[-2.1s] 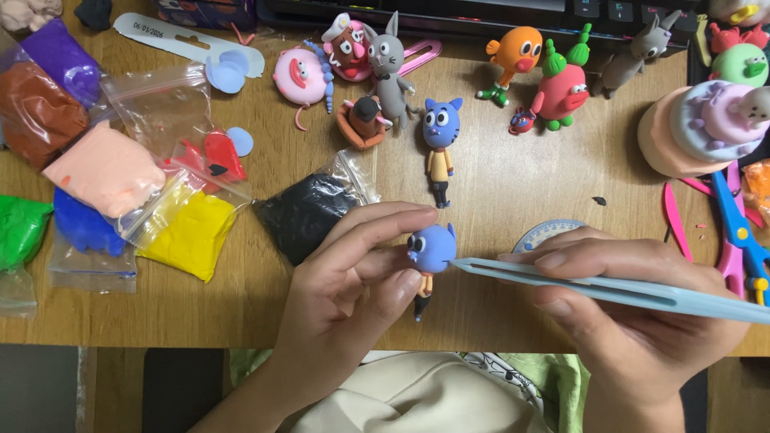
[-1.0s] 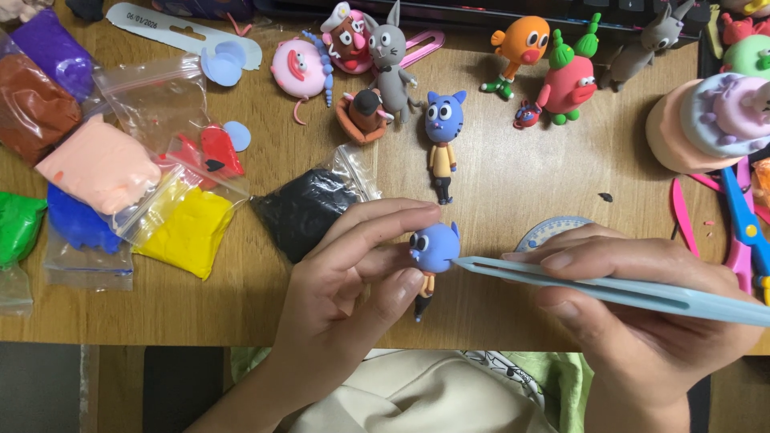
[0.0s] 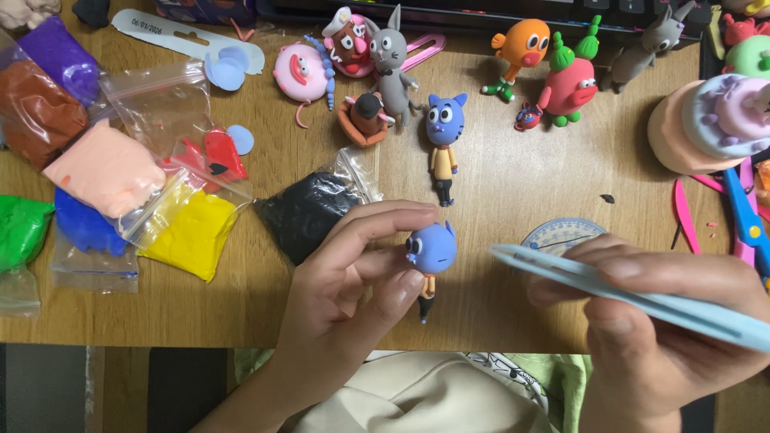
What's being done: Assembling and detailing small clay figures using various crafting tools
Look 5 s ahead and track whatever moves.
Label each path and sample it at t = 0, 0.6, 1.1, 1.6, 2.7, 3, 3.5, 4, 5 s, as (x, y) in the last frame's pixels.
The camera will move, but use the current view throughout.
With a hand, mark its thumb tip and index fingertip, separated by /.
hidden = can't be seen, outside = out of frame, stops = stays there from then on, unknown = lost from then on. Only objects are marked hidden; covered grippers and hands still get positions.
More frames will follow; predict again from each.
blue clay cat figure with unfinished whiskers: (430, 262) (426, 266) (427, 268) (427, 267) (356, 243) (355, 239) (345, 227) (429, 266) (547, 248)
light blue tweezers: (632, 295) (531, 341) (526, 344) (502, 346) (615, 325) (499, 324) (447, 305) (664, 335) (613, 328)
left hand: (412, 276)/(428, 225) (415, 281)/(425, 231) (416, 282)/(423, 232) (417, 282)/(422, 234) (344, 259)/(331, 205) (342, 253)/(334, 202) (335, 249)/(325, 202) (420, 284)/(404, 234) (545, 259)/(525, 218)
right hand: (589, 308)/(605, 279) (463, 360)/(483, 336) (444, 357)/(477, 335) (438, 354)/(460, 330) (591, 318)/(549, 267) (469, 311)/(475, 300) (424, 291)/(428, 276) (629, 301)/(643, 310) (581, 300)/(594, 303)

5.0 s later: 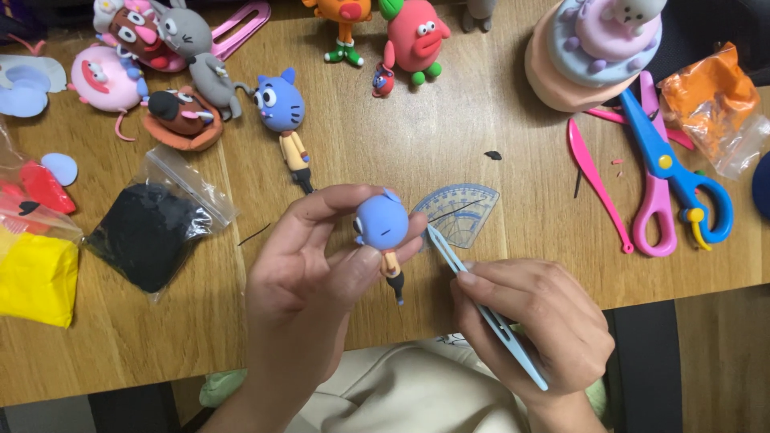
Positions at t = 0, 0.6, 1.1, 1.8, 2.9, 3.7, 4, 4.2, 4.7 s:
blue clay cat figure with unfinished whiskers: (385, 237) (390, 239) (393, 239) (395, 240) (388, 259) (274, 302) (258, 307) (258, 306) (261, 298)
light blue tweezers: (487, 308) (487, 307) (500, 311) (519, 325) (563, 357) (417, 313) (410, 312) (410, 312) (418, 316)
tiny black clay whisker piece: hidden hidden hidden (446, 244) (455, 278) (331, 284) (332, 285) (332, 286) (334, 279)
left hand: (371, 253)/(366, 205) (376, 253)/(372, 203) (380, 251)/(373, 202) (382, 255)/(376, 203) (378, 279)/(368, 227) (265, 328)/(249, 275) (250, 332)/(232, 277) (251, 330)/(231, 277) (257, 324)/(233, 277)
right hand: (457, 281)/(465, 284) (460, 283)/(464, 283) (466, 288)/(470, 293) (482, 300)/(484, 308) (525, 351)/(543, 337) (421, 318)/(414, 309) (416, 313)/(410, 308) (418, 318)/(412, 307) (418, 324)/(417, 306)

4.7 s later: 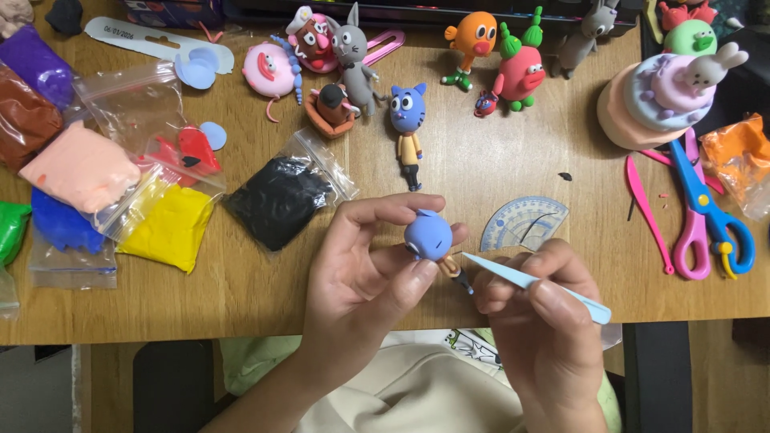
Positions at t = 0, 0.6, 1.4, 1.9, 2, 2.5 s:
blue clay cat figure with unfinished whiskers: (436, 247) (437, 239) (415, 232) (407, 233) stops
light blue tweezers: (535, 286) (526, 277) (552, 292) stops
left hand: (429, 267)/(412, 229) (430, 258)/(412, 223) (405, 244)/(394, 210) (391, 241)/(390, 206) stops
right hand: (538, 291)/(533, 279) (528, 279)/(523, 271) (551, 290)/(546, 278) (546, 280)/(537, 269) (545, 281)/(537, 270) (541, 287)/(533, 272)

